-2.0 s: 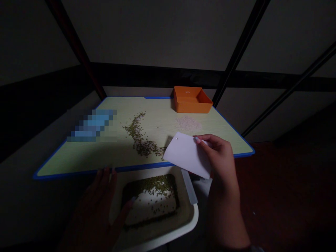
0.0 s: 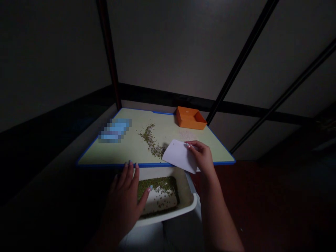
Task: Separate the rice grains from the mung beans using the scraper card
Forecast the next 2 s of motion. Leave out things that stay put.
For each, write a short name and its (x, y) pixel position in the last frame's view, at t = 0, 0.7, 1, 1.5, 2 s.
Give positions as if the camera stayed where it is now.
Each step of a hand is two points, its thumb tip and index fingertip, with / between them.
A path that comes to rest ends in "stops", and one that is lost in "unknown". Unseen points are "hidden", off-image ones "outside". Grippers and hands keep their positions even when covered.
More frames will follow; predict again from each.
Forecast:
white scraper card: (180, 155) (189, 169) (183, 178) (181, 182) (182, 179)
white plastic tub with mung beans: (158, 195) (158, 195) (155, 193) (149, 200) (149, 197)
left hand: (147, 188)/(138, 166) (146, 188)/(138, 167) (148, 189)/(143, 173) (140, 192)/(135, 176) (138, 173)/(130, 158)
right hand: (186, 146)/(185, 146) (201, 160)/(200, 167) (197, 171)/(195, 176) (193, 175)/(190, 175) (190, 174)/(187, 174)

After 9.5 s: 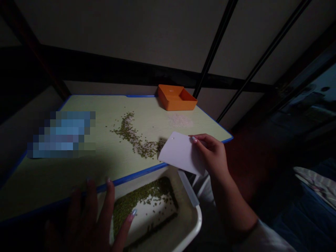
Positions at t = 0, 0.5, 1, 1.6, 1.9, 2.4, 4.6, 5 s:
white scraper card: (182, 153) (180, 158) (194, 149) (193, 146) (191, 147) (187, 149) (198, 146) (192, 147)
right hand: (191, 139)/(190, 140) (192, 144)/(191, 144) (205, 138)/(205, 138) (203, 134)/(203, 134) (202, 135)/(201, 135) (196, 135)/(196, 136) (210, 135)/(208, 133) (203, 134)/(201, 133)

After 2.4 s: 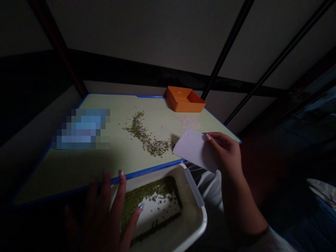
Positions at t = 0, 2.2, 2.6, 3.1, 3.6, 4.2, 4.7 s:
white scraper card: (195, 149) (206, 147) (200, 148) (193, 147) (196, 148) (197, 144) (197, 145)
right hand: (205, 136)/(204, 137) (218, 137)/(217, 135) (211, 136)/(209, 135) (205, 134)/(202, 134) (209, 135)/(207, 135) stops

